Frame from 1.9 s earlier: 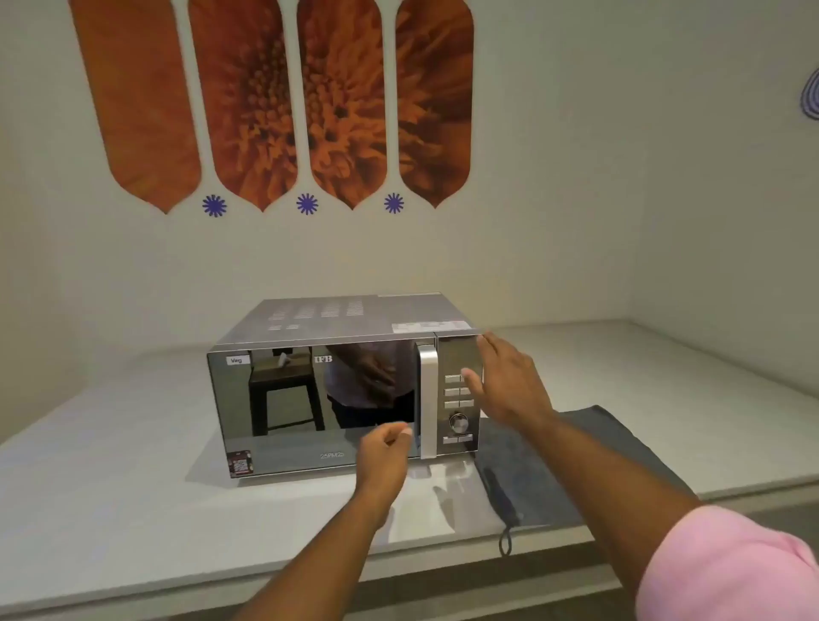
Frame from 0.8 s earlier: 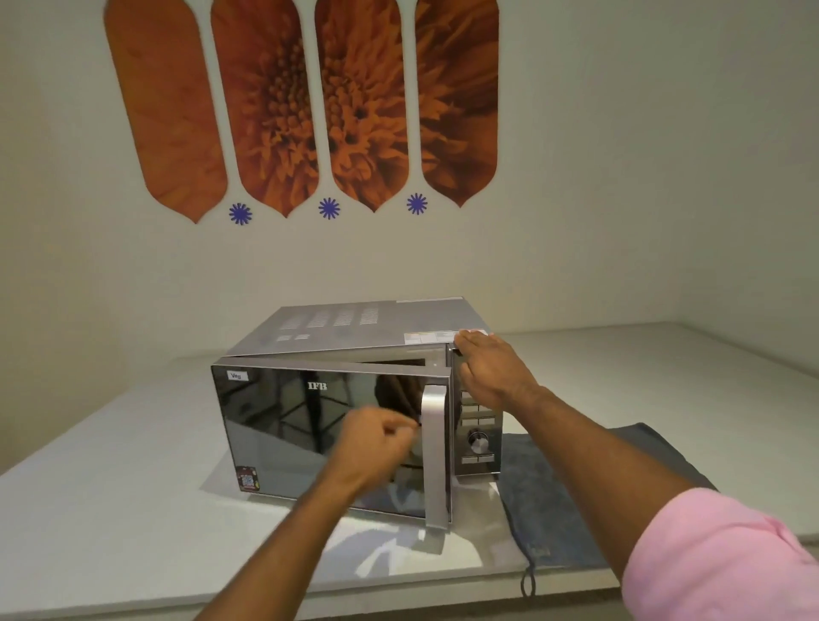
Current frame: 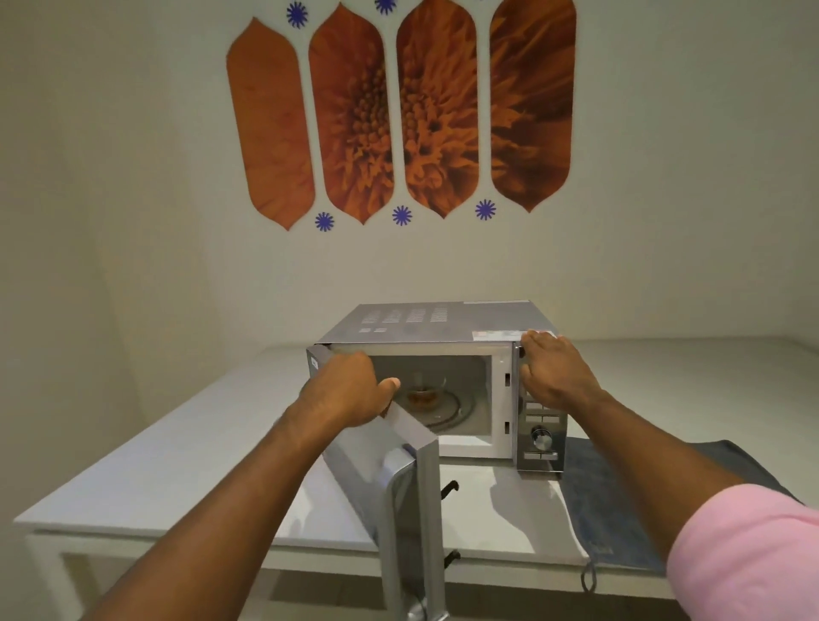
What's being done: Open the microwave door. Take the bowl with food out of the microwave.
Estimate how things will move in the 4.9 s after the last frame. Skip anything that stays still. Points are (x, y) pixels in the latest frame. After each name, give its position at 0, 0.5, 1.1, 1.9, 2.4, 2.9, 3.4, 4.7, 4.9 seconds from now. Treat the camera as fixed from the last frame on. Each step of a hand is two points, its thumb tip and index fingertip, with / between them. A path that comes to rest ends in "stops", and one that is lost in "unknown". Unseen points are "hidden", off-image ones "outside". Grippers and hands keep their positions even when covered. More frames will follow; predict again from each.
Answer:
silver microwave door with mirrored glass: (366, 469) (294, 498) (250, 497) (213, 485) stops
small glass bowl with orange food: (422, 392) (422, 392) (422, 392) (422, 392) (422, 392) (422, 392) (418, 394) (558, 449) (599, 465)
left hand: (394, 376)/(366, 403) (339, 382)/(310, 388) (316, 405)/(275, 407) (382, 410)/(352, 386) (405, 397)/(401, 389) (401, 382)/(404, 385) (403, 384)/(410, 379) (529, 444)/(547, 438) (570, 461)/(577, 451)
right hand: (526, 364)/(525, 345) (523, 366)/(525, 350) (521, 371)/(526, 342) (480, 406)/(489, 370) (452, 390)/(450, 401) (441, 377)/(436, 382) (441, 376)/(433, 380) (586, 467)/(586, 437) (629, 478)/(642, 461)

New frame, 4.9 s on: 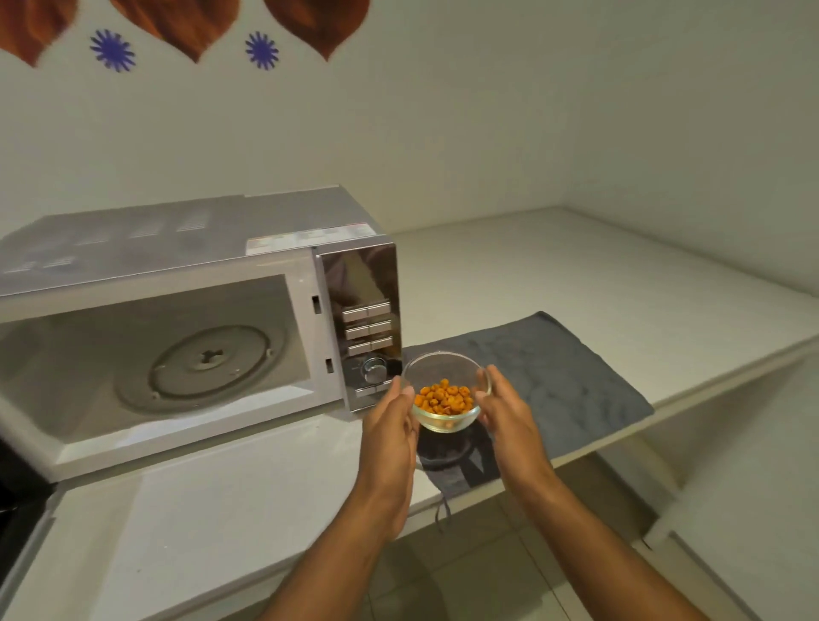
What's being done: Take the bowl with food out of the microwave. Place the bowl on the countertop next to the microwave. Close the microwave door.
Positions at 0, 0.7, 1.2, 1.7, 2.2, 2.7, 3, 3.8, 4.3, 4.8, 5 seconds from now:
silver microwave door with mirrored glass: (18, 525) (18, 525) (18, 525) (18, 525) (18, 525) (18, 525) hidden outside outside outside (34, 457)
small glass bowl with orange food: (444, 392) (499, 378) (499, 377) (483, 385) stops
left hand: (411, 394)/(418, 374) (472, 362)/(478, 364) (461, 367)/(495, 382) (437, 332)/(439, 320) (177, 238)/(191, 202) outside outside outside outside outside (16, 324)/(48, 339)
right hand: (475, 393)/(484, 365) (528, 381)/(536, 364) (533, 379)/(521, 381) (524, 350)/(571, 308) (327, 258)/(325, 200) (318, 285)/(326, 264) (315, 285)/(324, 264) (309, 285)/(326, 269) (298, 246)/(319, 262) (275, 252)/(315, 273) (288, 270)/(326, 268)

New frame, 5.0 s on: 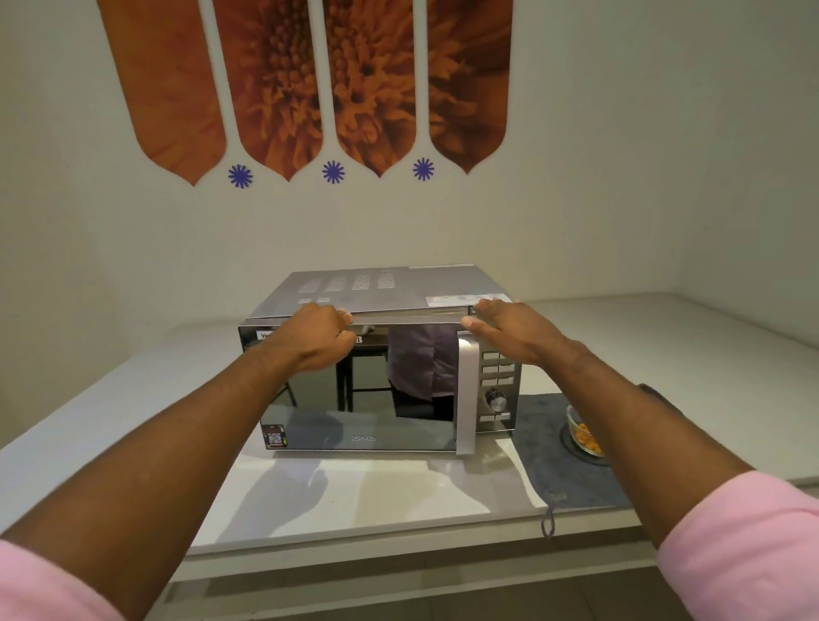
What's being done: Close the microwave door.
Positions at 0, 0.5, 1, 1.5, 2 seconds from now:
left hand: (343, 327)/(336, 339) (348, 337)/(346, 318) stops

